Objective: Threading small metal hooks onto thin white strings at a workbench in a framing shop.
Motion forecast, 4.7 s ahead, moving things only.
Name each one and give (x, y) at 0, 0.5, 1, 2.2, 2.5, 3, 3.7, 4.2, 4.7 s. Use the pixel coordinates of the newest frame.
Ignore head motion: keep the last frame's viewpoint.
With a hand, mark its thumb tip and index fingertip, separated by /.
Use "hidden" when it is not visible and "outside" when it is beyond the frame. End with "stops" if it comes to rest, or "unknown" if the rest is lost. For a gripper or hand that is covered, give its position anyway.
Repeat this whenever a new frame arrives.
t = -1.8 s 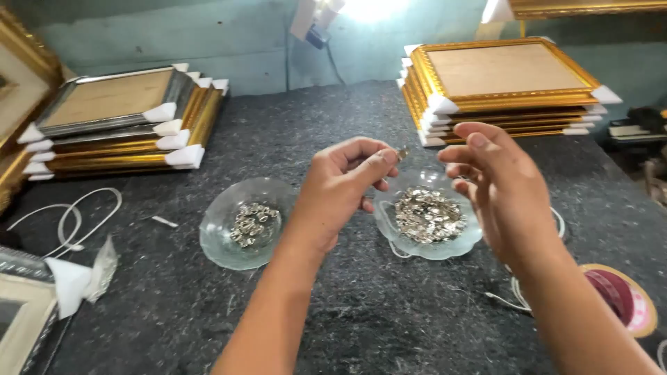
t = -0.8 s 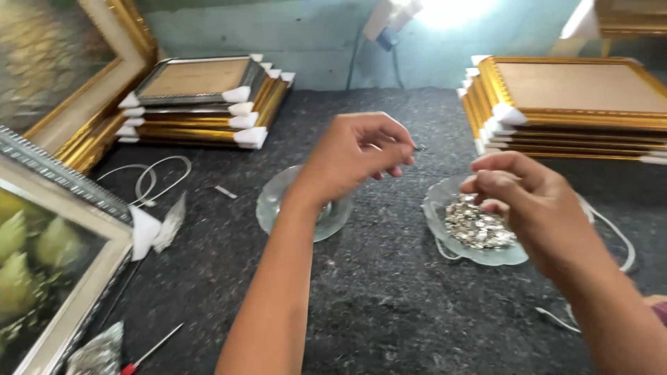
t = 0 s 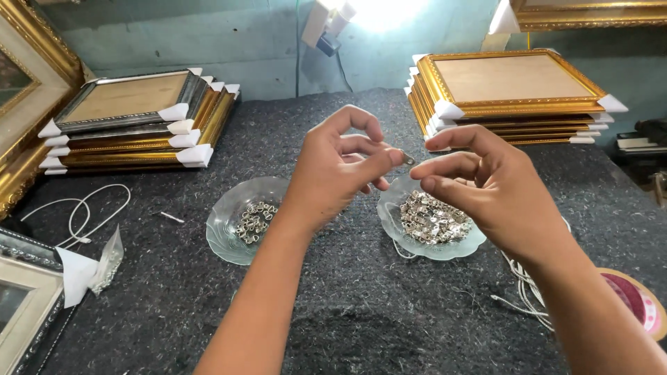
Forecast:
small metal D-ring hanger: (409, 159) (310, 164) hidden hidden hidden hidden hidden hidden hidden
small metal hanger clip: hidden hidden hidden hidden hidden (425, 190) (419, 177) (419, 184) (418, 178)
left hand: (405, 157)/(379, 145) (308, 165)/(310, 159) (215, 191)/(226, 190) (419, 166)/(385, 196) (425, 174)/(390, 201) (423, 190)/(422, 185) (407, 181)/(416, 175) (409, 184)/(413, 180) (409, 180)/(411, 174)
right hand: (423, 184)/(428, 151) (419, 182)/(427, 159) (408, 183)/(414, 164) (425, 223)/(429, 223) (423, 222)/(427, 221) (429, 199)/(431, 207) (441, 216)/(435, 221) (429, 210)/(435, 214) (428, 214)/(438, 217)

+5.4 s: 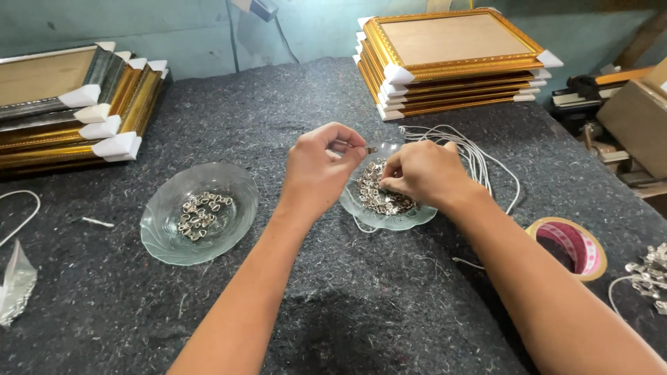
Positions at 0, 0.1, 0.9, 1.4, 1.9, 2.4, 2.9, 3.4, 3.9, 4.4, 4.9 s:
small metal hanger clip: (371, 150) (371, 150) (371, 153) (375, 158) (379, 162) (367, 146) (367, 145) (369, 143) (371, 137) (368, 133) (376, 122)
small metal D-ring: hidden hidden hidden hidden hidden (386, 166) (377, 142) (377, 138) (378, 133) (375, 132) (379, 122)
left hand: (361, 153)/(363, 146) (361, 153)/(363, 147) (361, 155)/(363, 148) (367, 159)/(368, 152) (367, 163)/(370, 156) (360, 152)/(366, 142) (358, 145)/(366, 137) (362, 143)/(363, 130) (364, 136)/(354, 126) (361, 127)/(347, 121) (376, 125)/(351, 116)
right hand: (385, 182)/(387, 185) (386, 180)/(388, 182) (388, 184)/(384, 178) (389, 183)/(383, 178) (389, 187)/(379, 180) (391, 174)/(386, 169) (382, 148)/(387, 139) (387, 137)/(390, 124) (379, 139)/(383, 128) (375, 131)/(379, 123) (380, 124)/(385, 124)

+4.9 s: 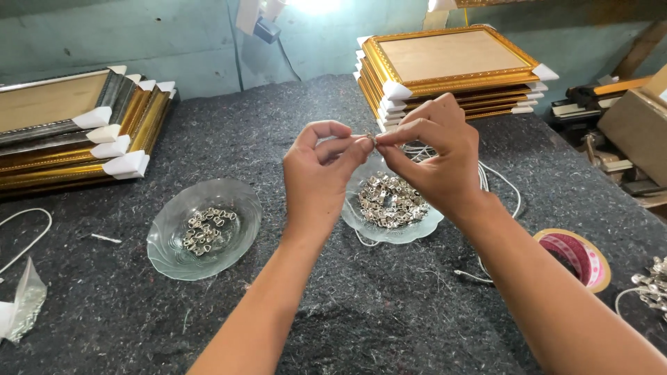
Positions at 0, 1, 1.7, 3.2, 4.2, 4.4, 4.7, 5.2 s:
small metal hanger clip: (371, 140) hidden hidden (371, 142) (372, 141) (370, 143) (368, 144) (384, 145)
left hand: (371, 143)/(348, 134) (369, 148)/(356, 124) (358, 147)/(345, 129) (365, 141)/(371, 139) (366, 141)/(372, 142) (364, 146)/(372, 151) (361, 146)/(369, 152) (379, 152)/(393, 163)
right hand: (375, 142)/(380, 142) (369, 144)/(381, 103) (366, 138)/(384, 100) (377, 133)/(371, 148) (390, 132)/(376, 127) (375, 145)/(374, 135) (370, 145)/(373, 142) (393, 147)/(391, 159)

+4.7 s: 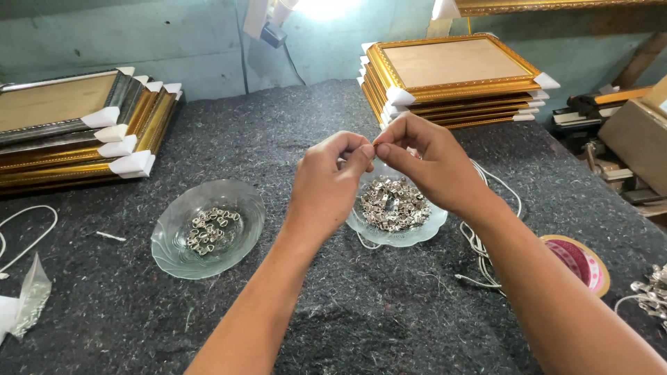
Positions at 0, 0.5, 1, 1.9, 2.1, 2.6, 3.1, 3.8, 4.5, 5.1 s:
small metal hanger clip: (374, 147) (390, 149) (391, 152) (390, 153) hidden hidden hidden hidden (370, 151) (179, 200)
small metal D-ring: (374, 147) (390, 149) hidden hidden hidden hidden hidden hidden (366, 151) (177, 198)
left hand: (367, 149)/(375, 155) (386, 155)/(398, 166) (383, 155)/(393, 172) (382, 159)/(388, 174) (381, 150)/(392, 167) (379, 158)/(383, 172) (379, 163)/(378, 175) (375, 152)/(385, 162) (359, 153)/(367, 153) (175, 204)/(175, 201)
right hand: (376, 149)/(379, 146) (399, 151)/(396, 163) (398, 153)/(399, 166) (395, 155)/(401, 171) (393, 156)/(395, 172) (389, 158)/(395, 174) (389, 160)/(395, 179) (382, 142)/(386, 159) (398, 153)/(409, 154) (387, 161)/(401, 161)

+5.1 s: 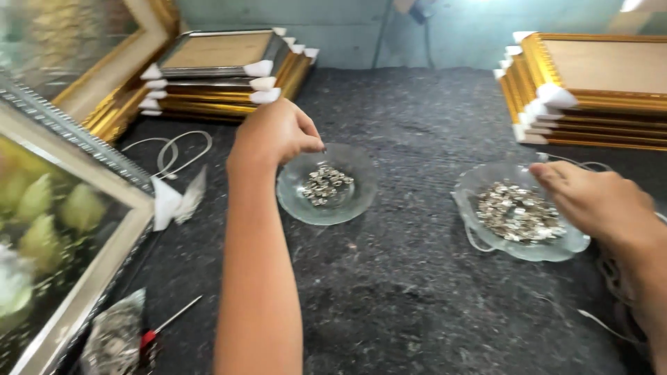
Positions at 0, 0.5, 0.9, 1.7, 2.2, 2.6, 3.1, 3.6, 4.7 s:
small metal hanger clip: hidden hidden hidden hidden (510, 175) (515, 169) (508, 160) (514, 154) (518, 161)
left hand: (321, 152)/(321, 150) (329, 118)/(331, 137) (453, 86)/(457, 74) (502, 177)/(508, 172) (505, 170)/(505, 166) (508, 162)/(505, 160) (503, 154)/(492, 158) (505, 149)/(494, 155) (510, 155)/(489, 144)
right hand: (532, 164)/(542, 169) (532, 168)/(539, 167) (550, 174)/(553, 178) (527, 196)/(516, 198) (516, 194)/(512, 194) (512, 213)/(513, 216) (526, 205)/(534, 205) (521, 178)/(522, 180) (548, 154)/(542, 144)

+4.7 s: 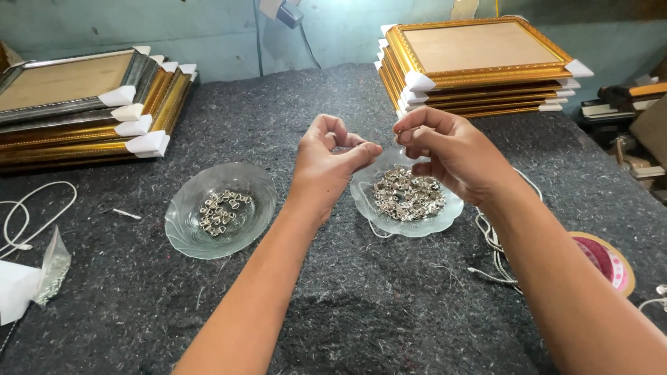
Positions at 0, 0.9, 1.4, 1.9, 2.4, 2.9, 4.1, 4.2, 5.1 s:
small metal hanger clip: (380, 150) (389, 143) (387, 139) (380, 147) (394, 132) (395, 127) (390, 121) (389, 120) (397, 130)
small metal D-ring: (397, 136) (393, 139) (391, 138) (384, 147) (395, 126) (397, 123) (386, 121) (385, 121) (395, 130)
left hand: (372, 146)/(353, 138) (383, 143)/(384, 135) (382, 137)/(372, 129) (373, 138)/(357, 133) (399, 139)/(390, 124) (390, 134)/(394, 126) (383, 124)/(382, 122) (380, 124)/(379, 124) (386, 130)/(393, 131)
right hand: (402, 138)/(398, 130) (397, 143)/(392, 128) (392, 138)/(393, 140) (389, 153)/(384, 140) (394, 132)/(399, 123) (383, 147)/(392, 114) (400, 109)/(390, 114) (410, 106)/(391, 111) (400, 136)/(404, 147)

